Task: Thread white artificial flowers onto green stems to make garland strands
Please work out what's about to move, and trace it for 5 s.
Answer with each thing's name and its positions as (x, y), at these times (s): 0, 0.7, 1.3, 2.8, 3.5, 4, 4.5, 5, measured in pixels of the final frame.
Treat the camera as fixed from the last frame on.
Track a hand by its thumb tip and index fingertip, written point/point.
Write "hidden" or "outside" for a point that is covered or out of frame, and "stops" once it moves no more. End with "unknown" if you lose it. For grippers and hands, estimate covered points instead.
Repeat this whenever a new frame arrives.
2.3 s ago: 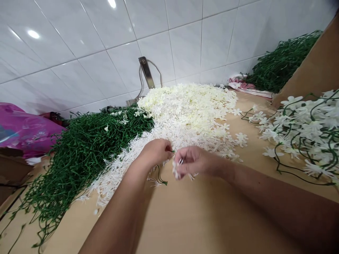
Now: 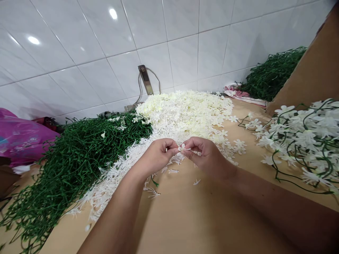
thin green plastic stem: (153, 179) (158, 180) (156, 182) (163, 183) (159, 182) (153, 179) (159, 179) (162, 180)
white artificial flower: (182, 148) (185, 150) (183, 147) (186, 148) (184, 146) (184, 147) (186, 148) (189, 149)
left hand: (179, 150)/(177, 155) (182, 150)/(178, 155) (183, 148)/(182, 157) (184, 150)/(178, 158) (184, 145)/(183, 155) (183, 149)/(185, 158) (184, 148)/(183, 158) (189, 146)/(181, 159)
right hand: (183, 152)/(187, 154) (181, 154)/(187, 153) (184, 149)/(188, 148) (183, 153)/(192, 151) (185, 148)/(187, 143) (186, 147)/(188, 145) (187, 147)/(189, 145) (190, 150)/(191, 149)

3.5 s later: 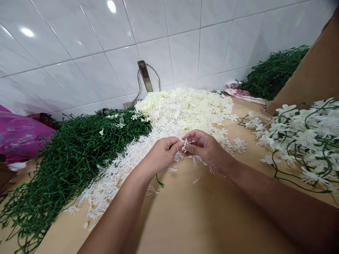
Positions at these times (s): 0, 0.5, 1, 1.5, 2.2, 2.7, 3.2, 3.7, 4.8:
thin green plastic stem: (158, 180) (153, 177) (158, 178) (161, 179) (167, 181) (147, 181) (143, 184) (165, 195) (165, 195)
white artificial flower: (185, 144) (185, 145) (187, 146) (190, 148) (185, 149) (185, 147) (177, 160) (195, 197) (195, 197)
white artificial flower: hidden hidden hidden hidden hidden hidden hidden (195, 130) (186, 133)
left hand: (184, 143)/(183, 154) (183, 147)/(184, 156) (184, 146)/(183, 156) (189, 144)/(181, 157) (189, 147)/(182, 157) (184, 147)/(179, 159) (172, 159)/(171, 165) (182, 172)/(182, 178) (186, 128)/(183, 127)
right hand: (185, 146)/(187, 141) (187, 145)/(188, 143) (187, 145)/(189, 143) (190, 148)/(191, 147) (183, 154)/(190, 150) (190, 150)/(192, 146) (175, 173)/(178, 171) (198, 131)/(196, 134) (192, 137)/(192, 137)

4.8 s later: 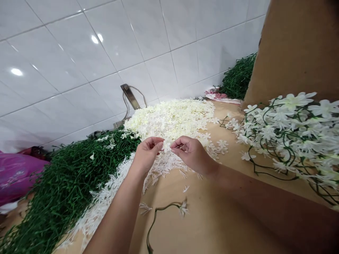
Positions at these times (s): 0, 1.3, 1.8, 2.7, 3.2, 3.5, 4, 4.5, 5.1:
thin green plastic stem: (156, 210) (156, 210) (156, 210) (156, 210) (159, 207) (162, 203) (151, 207) (152, 211) (156, 216)
white artificial flower: (183, 208) (183, 208) (183, 208) (183, 208) (185, 204) (177, 187) (175, 227) (173, 234) (177, 236)
white artificial flower: (167, 146) (166, 155) (166, 158) (163, 168) (159, 181) (161, 176) (158, 178) (157, 181) (158, 186)
left hand: (167, 142)/(165, 141) (163, 155)/(164, 152) (168, 157)/(167, 156) (142, 233)/(153, 232) (150, 242)/(155, 248) (152, 210)/(153, 214) (153, 179)/(154, 181) (156, 180)/(156, 184) (158, 182)/(156, 189)
right hand: (173, 150)/(173, 150) (168, 157)/(174, 153) (165, 160)/(172, 154) (163, 166)/(169, 166) (160, 181)/(164, 178) (163, 175)/(166, 174) (157, 180)/(162, 179) (156, 181)/(163, 179) (158, 188)/(163, 187)

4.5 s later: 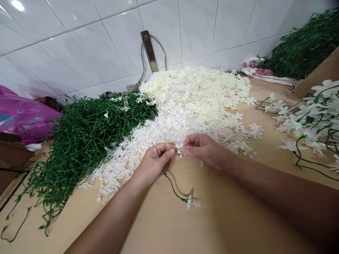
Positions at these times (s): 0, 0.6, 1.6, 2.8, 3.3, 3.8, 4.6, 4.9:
thin green plastic stem: (168, 178) (171, 182) (164, 187) (168, 194) hidden hidden hidden hidden
white artificial flower: (191, 202) (194, 204) (177, 210) (190, 215) hidden hidden hidden hidden
thin green plastic stem: hidden hidden hidden hidden hidden hidden (136, 106) (129, 99)
left hand: (177, 150)/(175, 154) (178, 153)/(174, 158) (177, 155)/(177, 163) (174, 156)/(178, 168) (172, 168)/(176, 175) (171, 166)/(175, 170) (170, 167)/(171, 171) (158, 154)/(164, 158)
right hand: (180, 150)/(186, 151) (178, 158)/(183, 158) (179, 156)/(181, 154) (178, 156)/(184, 154) unknown

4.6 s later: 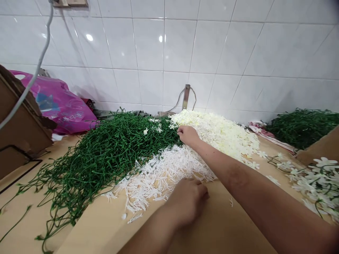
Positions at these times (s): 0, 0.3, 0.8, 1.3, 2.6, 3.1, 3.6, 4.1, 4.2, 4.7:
thin green plastic stem: (175, 131) (184, 128) (201, 175) (215, 197) (211, 231) (210, 225) stops
white artificial flower: hidden hidden hidden hidden (232, 138) (237, 142) (233, 146) (238, 141) (237, 137) (241, 136)
left hand: (207, 196)/(205, 201) (197, 180)/(199, 186) (197, 167)/(197, 165) (212, 180)/(211, 184) (221, 196)/(220, 203) (239, 151)/(232, 150) (239, 150)/(231, 153) (210, 145)/(207, 142) (216, 144)/(213, 142) (224, 140)/(222, 140)
right hand: (180, 134)/(179, 136) (186, 127)/(191, 135) (203, 164)/(204, 169) (219, 183)/(216, 183) (234, 142)/(229, 141) (237, 142)/(236, 140) (233, 144)/(232, 146) (239, 136)/(242, 137) (236, 138)/(240, 136) (239, 137)/(240, 137)

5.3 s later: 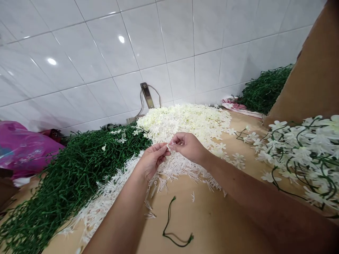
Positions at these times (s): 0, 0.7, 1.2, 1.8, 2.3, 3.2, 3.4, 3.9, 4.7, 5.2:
thin green plastic stem: (164, 233) (164, 233) (164, 233) (164, 233) (172, 220) (153, 212) (150, 217) (150, 217) (147, 230) (148, 233)
white artificial flower: (169, 145) (168, 147) (167, 150) (164, 155) (164, 155) (164, 180) (164, 180) (165, 180) (166, 194) (170, 195)
left hand: (170, 147)/(168, 147) (170, 149)/(168, 147) (169, 149)/(167, 147) (165, 158)/(164, 161) (169, 197)/(172, 198) (165, 185)/(164, 186) (164, 184)/(164, 185) (165, 184)/(165, 187) (166, 194)/(165, 198) (166, 196)/(164, 200)
right hand: (169, 146)/(171, 147) (172, 146)/(171, 148) (170, 149)/(169, 149) (163, 154)/(167, 152) (164, 158)/(164, 155) (162, 178)/(168, 176) (163, 179)/(169, 177) (163, 183)/(169, 178) (163, 198)/(172, 190) (166, 201)/(173, 191)

